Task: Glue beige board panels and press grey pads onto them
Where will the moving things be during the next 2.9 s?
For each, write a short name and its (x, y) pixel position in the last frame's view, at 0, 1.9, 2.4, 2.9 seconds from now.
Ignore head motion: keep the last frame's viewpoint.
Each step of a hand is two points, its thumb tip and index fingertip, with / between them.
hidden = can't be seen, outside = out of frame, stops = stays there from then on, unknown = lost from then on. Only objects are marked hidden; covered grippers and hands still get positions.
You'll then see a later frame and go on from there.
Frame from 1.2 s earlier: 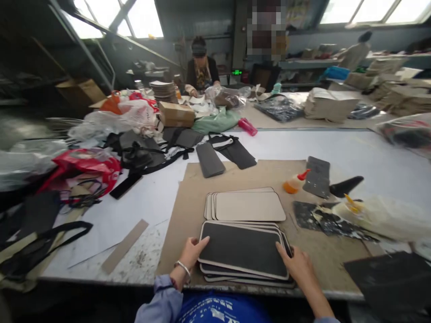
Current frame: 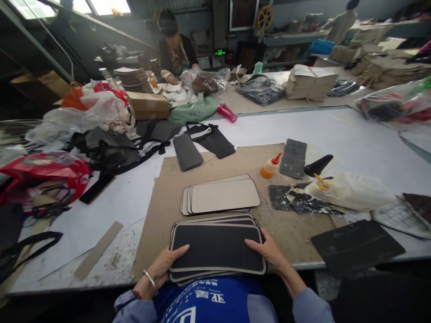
stack of beige panels with grey pads: (217, 249) outside outside outside
left hand: (190, 246)/(191, 245) outside outside outside

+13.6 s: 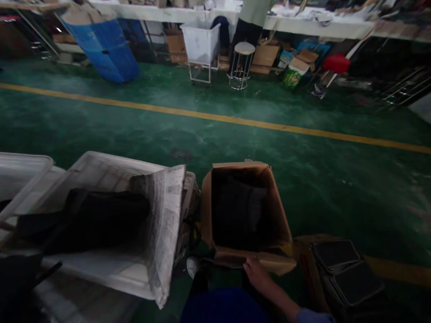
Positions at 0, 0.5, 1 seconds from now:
right hand: (246, 265)/(244, 268) (249, 219)/(249, 221) (248, 213)/(248, 216)

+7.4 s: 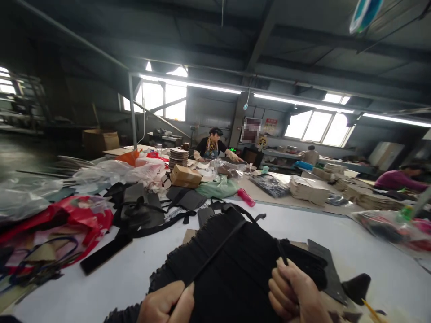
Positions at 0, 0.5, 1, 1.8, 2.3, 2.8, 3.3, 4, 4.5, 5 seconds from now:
strapped bundle of dark grey pads: (232, 267) (254, 191) (245, 207) (244, 210) (243, 209) (244, 207) (244, 208) (242, 207) (241, 207) (237, 208)
right hand: (282, 260)/(291, 286) (267, 186)/(268, 196) (253, 203)/(253, 208) (250, 202)/(251, 205) (245, 203)/(247, 203) (245, 209)/(245, 207) (249, 217)/(250, 211) (240, 217)/(240, 211) (227, 221)/(230, 215) (226, 224)/(230, 218)

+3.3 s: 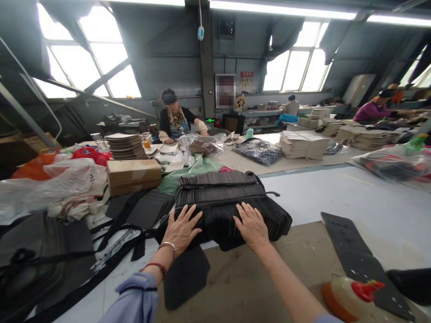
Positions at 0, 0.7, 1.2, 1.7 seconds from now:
strapped bundle of dark grey pads: (226, 204) (223, 205) (221, 204) (216, 207)
left hand: (197, 228)/(202, 214) (192, 228)/(194, 211) stops
right hand: (236, 217)/(237, 205) (221, 223)/(220, 211) (201, 234)/(206, 222) (202, 238)/(207, 226)

